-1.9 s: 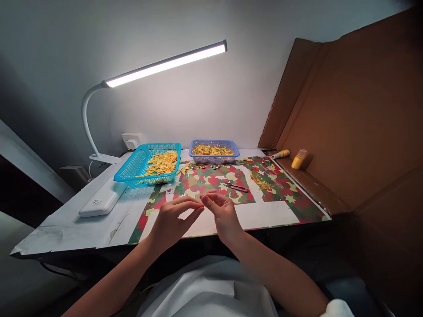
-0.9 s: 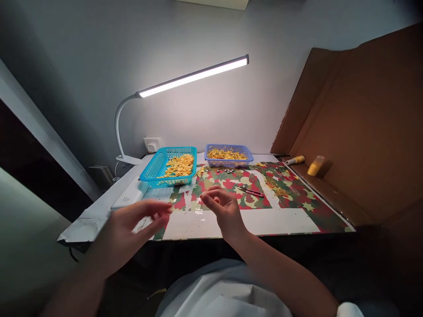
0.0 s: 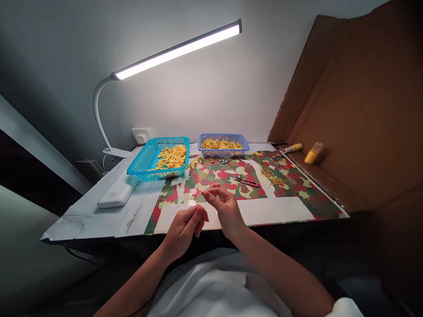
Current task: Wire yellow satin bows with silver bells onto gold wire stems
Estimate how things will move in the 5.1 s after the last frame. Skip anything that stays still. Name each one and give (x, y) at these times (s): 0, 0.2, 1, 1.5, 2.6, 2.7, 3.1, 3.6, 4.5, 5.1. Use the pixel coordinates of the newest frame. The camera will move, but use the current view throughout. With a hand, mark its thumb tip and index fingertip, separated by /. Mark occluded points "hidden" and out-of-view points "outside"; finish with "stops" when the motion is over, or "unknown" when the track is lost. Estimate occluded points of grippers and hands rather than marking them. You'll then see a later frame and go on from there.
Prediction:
thin gold wire: (202, 193) (202, 192) (202, 194) (201, 196) (204, 194) (203, 194) (206, 191) (204, 192) (210, 193) (212, 194)
left hand: (203, 208)/(206, 225) (203, 208)/(202, 228) (199, 206)/(203, 207) (201, 196)/(206, 200) (206, 192)/(202, 198) (207, 191)/(202, 197) (209, 190)/(210, 194) (205, 187)/(214, 186) (213, 195)/(210, 204) (215, 195)/(213, 202)
right hand: (203, 193)/(203, 197) (203, 192)/(202, 196) (204, 192)/(203, 196) (199, 200)/(199, 205) (202, 200)/(202, 195) (200, 203)/(200, 198) (201, 199)/(201, 198) (202, 196)/(202, 198) (211, 191)/(212, 195) (211, 191)/(215, 198)

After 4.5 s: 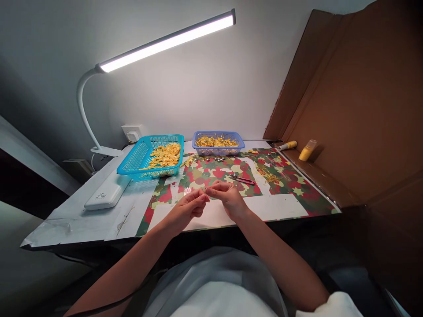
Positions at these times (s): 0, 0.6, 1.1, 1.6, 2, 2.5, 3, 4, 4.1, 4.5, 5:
thin gold wire: (204, 193) (206, 193) (202, 191) (195, 188) (192, 181) (195, 183) (199, 183) (208, 197) stops
left hand: (207, 195)/(205, 204) (209, 195)/(207, 202) (203, 190)/(201, 198) (196, 186)/(195, 192) (188, 180)/(191, 182) (192, 183)/(194, 183) (197, 183)/(197, 185) (208, 196)/(205, 202) (208, 196)/(204, 203) (206, 197)/(202, 205) (206, 196)/(201, 204)
right hand: (205, 190)/(207, 194) (205, 191)/(209, 198) (206, 176)/(205, 173) (206, 176)/(207, 171) (208, 181)/(209, 174) (204, 184)/(203, 178) (204, 183)/(204, 186) (211, 195)/(211, 199) (210, 196)/(211, 199) stops

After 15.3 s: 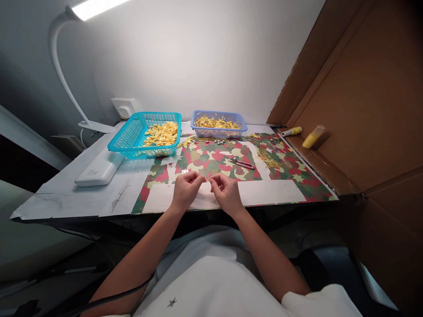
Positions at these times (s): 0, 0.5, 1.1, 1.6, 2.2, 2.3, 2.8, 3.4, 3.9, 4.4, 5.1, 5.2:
thin gold wire: (208, 179) (208, 179) (207, 179) (208, 179) (208, 177) (208, 175) (212, 159) (211, 152) stops
left hand: (206, 171)/(203, 182) (206, 171)/(203, 182) (205, 172)/(203, 182) (205, 171)/(202, 181) (205, 175)/(207, 181) (205, 173)/(207, 179) (211, 156)/(210, 163) (208, 151)/(205, 155) stops
right hand: (211, 180)/(208, 183) (211, 180)/(208, 184) (211, 180)/(208, 183) (211, 180)/(208, 184) (213, 176)/(210, 178) (214, 173)/(209, 172) (213, 156)/(214, 161) (212, 150)/(212, 153) stops

